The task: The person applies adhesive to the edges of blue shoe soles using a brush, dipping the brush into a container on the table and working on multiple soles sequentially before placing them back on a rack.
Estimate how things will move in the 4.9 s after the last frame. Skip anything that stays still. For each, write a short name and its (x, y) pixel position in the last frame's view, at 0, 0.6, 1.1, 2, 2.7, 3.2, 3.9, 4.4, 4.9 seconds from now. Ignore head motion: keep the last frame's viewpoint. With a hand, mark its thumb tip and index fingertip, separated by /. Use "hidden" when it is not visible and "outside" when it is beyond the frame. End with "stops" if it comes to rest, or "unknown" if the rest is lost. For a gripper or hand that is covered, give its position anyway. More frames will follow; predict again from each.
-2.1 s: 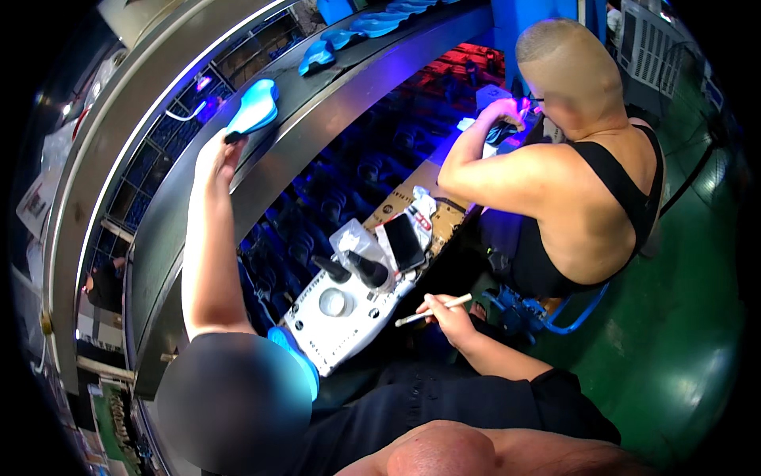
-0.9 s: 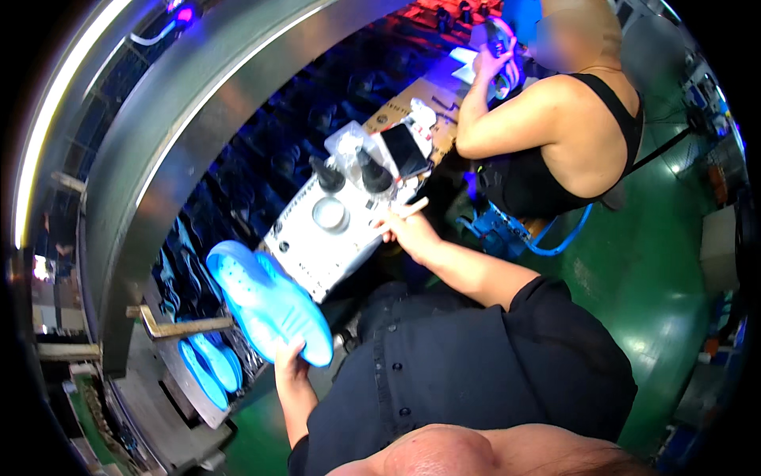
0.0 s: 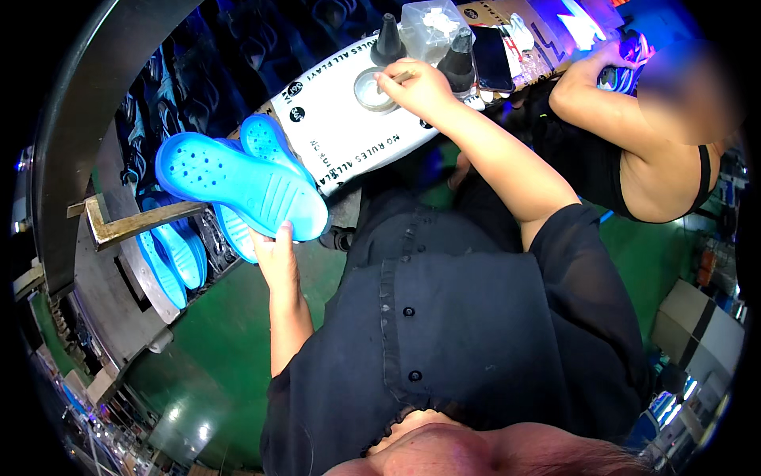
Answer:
wooden-handled glue brush: (398, 79) (426, 71) (378, 181) (373, 202) (378, 207) (399, 196) (458, 149) (481, 137) (484, 143)
stack of blue shoe soles: (241, 184) (215, 160) (208, 156) (214, 175) (228, 189) (225, 187) (275, 174) (409, 102) hidden
left hand: (286, 223)/(264, 203) (284, 191)/(253, 177) (298, 197)/(262, 183) (304, 209)/(272, 201) (308, 213)/(280, 206) (305, 216)/(274, 205) (285, 201)/(273, 181) (386, 237)/(367, 127) outside
right hand: (381, 78)/(386, 81) (413, 55)/(402, 69) (349, 177)/(351, 181) (349, 203)/(350, 197) (345, 211)/(351, 206) (366, 194)/(362, 189) (444, 133)/(425, 142) (468, 118)/(448, 136) (487, 122)/(465, 137)

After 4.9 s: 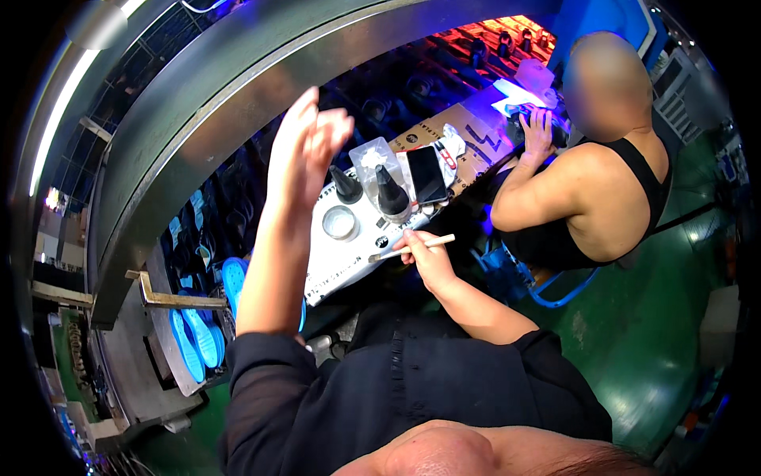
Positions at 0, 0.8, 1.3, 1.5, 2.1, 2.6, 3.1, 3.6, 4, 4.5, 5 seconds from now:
wooden-handled glue brush: (411, 249) (390, 257) (347, 293) (345, 304) (352, 296) (343, 306) (343, 309) (349, 301) (399, 267) (425, 251) (403, 259)
stack of blue shoe soles: (234, 282) (240, 304) (226, 296) (231, 292) (234, 289) (228, 293) (224, 293) (232, 291) (233, 268) outside hidden
left hand: (310, 114)/(322, 100) (241, 320)/(247, 314) (286, 316)/(270, 304) (293, 315)/(276, 302) (296, 317)/(280, 305) (297, 315)/(277, 305) (294, 312)/(272, 302) (299, 314)/(281, 304) (267, 316)/(251, 285) (351, 2)/(386, 14) (278, 336)/(283, 342)
right hand: (408, 232)/(398, 248) (383, 243)/(375, 258) (333, 287)/(332, 296) (327, 300)/(328, 303) (333, 292)/(335, 296) (326, 303)/(329, 305) (326, 303)/(328, 305) (329, 295)/(333, 296) (374, 264)/(370, 266) (419, 237)/(410, 251) (391, 250)/(384, 263)

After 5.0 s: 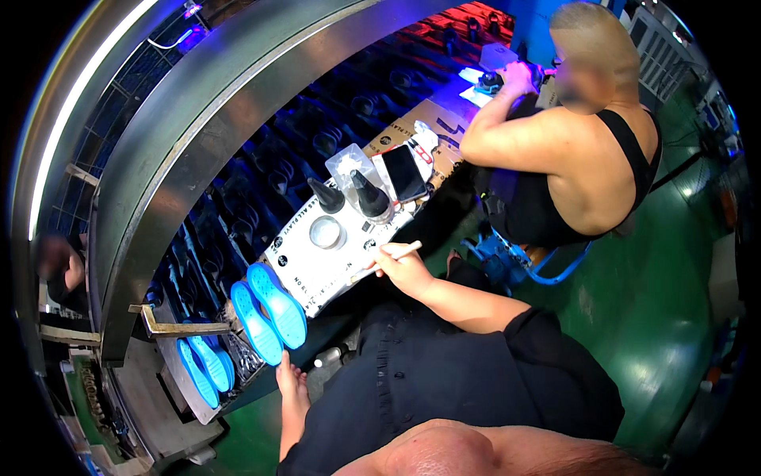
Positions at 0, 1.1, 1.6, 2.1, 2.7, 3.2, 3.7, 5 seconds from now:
wooden-handled glue brush: (388, 258) (340, 303) (340, 311) (339, 317) (341, 312) (344, 310) (355, 295) (397, 255)
stack of blue shoe soles: (277, 305) (236, 296) (231, 297) (226, 302) (224, 307) (230, 302) (229, 297) hidden
left hand: (283, 353)/(289, 359) (292, 325)/(278, 317) (294, 327)/(278, 320) (295, 328)/(280, 321) (296, 327)/(271, 317) (293, 324)/(273, 316) (296, 323)/(271, 313) (255, 327)/(242, 328)
right hand: (374, 252)/(370, 265) (322, 302)/(325, 307) (322, 309)/(324, 313) (323, 319)/(324, 315) (324, 313)/(325, 313) (328, 309)/(328, 309) (338, 295)/(339, 297) (387, 245)/(382, 260)

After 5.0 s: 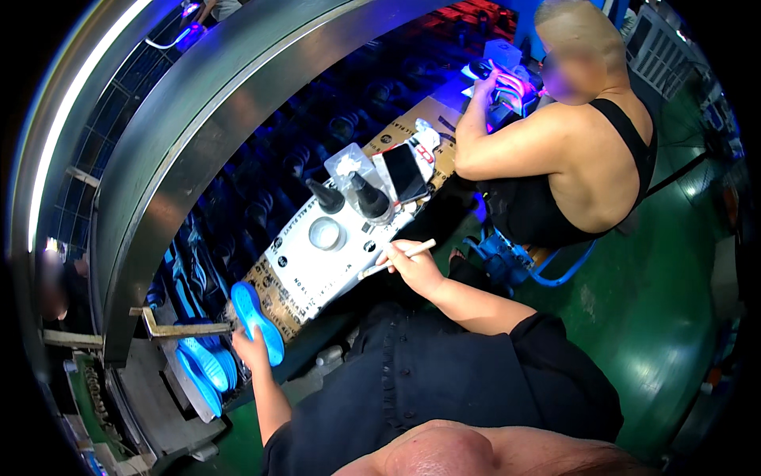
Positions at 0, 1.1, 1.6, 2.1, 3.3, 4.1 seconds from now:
wooden-handled glue brush: (397, 258) (336, 310) (336, 320) (340, 324) (350, 308) (393, 275)
stack of blue shoe soles: (257, 322) (230, 311) (230, 315) (230, 317) (230, 321) (267, 268)
left hand: (256, 327)/(243, 328) (290, 335)/(267, 325) (289, 337)/(272, 328) (292, 336)/(271, 329) (292, 331)/(272, 323) (279, 323)/(271, 284)
right hand: (387, 248)/(382, 263) (316, 310)/(319, 311) (318, 319)/(320, 321) (323, 326)/(325, 322) (331, 309)/(332, 308) (378, 266)/(381, 276)

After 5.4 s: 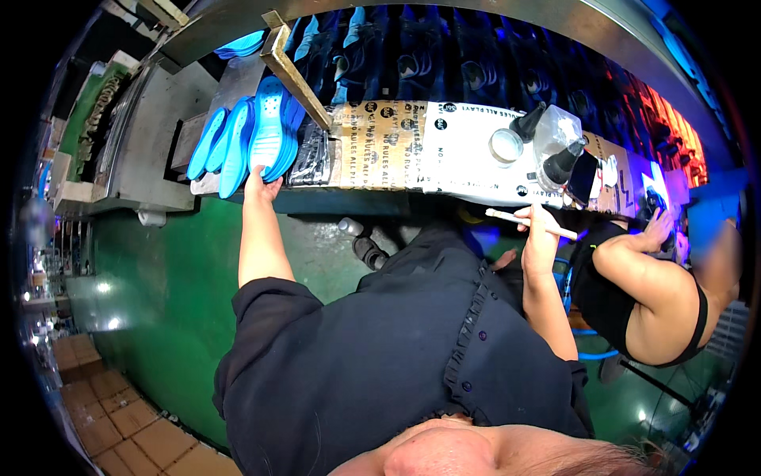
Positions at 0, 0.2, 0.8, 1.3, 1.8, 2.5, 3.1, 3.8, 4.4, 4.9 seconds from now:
wooden-handled glue brush: (530, 223) (532, 226) (538, 154) (520, 145) (537, 150) (501, 204) (502, 209) (493, 215) (497, 216) (549, 218)
stack of blue shoe soles: (270, 129) (276, 127) (380, 156) (402, 145) (424, 145) (430, 98) (436, 114) stops
stack of blue shoe soles: (283, 140) (290, 141) (381, 174) (404, 159) (404, 159) hidden hidden hidden hidden hidden
left hand: (261, 163)/(265, 167) (269, 168)/(271, 161) (346, 220)/(342, 200) (370, 180)/(363, 172) (392, 177)/(391, 167) (432, 175)/(418, 151) (434, 182)/(422, 153) (436, 183)/(426, 155) (430, 186)/(421, 158) (436, 180)/(417, 144)
right hand: (535, 205)/(519, 214) (536, 209)/(521, 214) (528, 148)/(526, 150) (510, 141)/(512, 145) (531, 139)/(524, 144) (488, 188)/(483, 186) (489, 191)/(483, 191) (477, 202)/(476, 198) (480, 201)/(481, 199) (542, 198)/(521, 197)

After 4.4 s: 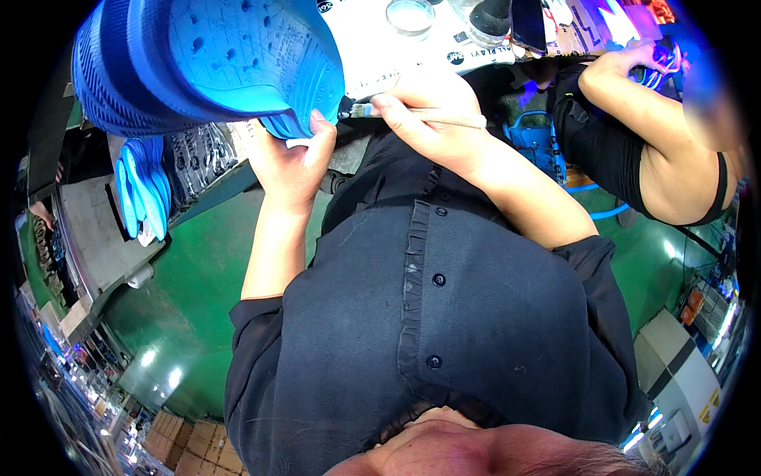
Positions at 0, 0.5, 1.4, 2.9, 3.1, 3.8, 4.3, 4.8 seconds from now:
wooden-handled glue brush: (416, 114) (496, 87) (442, 120) (483, 106) (470, 115) (539, 94) (551, 100) (503, 95)
stack of blue shoe soles: (214, 65) (217, 56) (196, 102) (303, 3) (307, 10) outside hidden hidden
left hand: (316, 116)/(285, 94) (317, 107)/(270, 82) (336, 112)/(293, 87) (360, 104)/(330, 71) (360, 106)/(329, 73) (345, 112)/(329, 50) unknown
right hand: (382, 106)/(385, 102) (475, 64)/(445, 72) (425, 113)/(421, 110) (461, 84)/(449, 88) (453, 94)/(442, 98) (525, 76)/(510, 79) (559, 83)/(534, 91) (514, 73)/(492, 86)

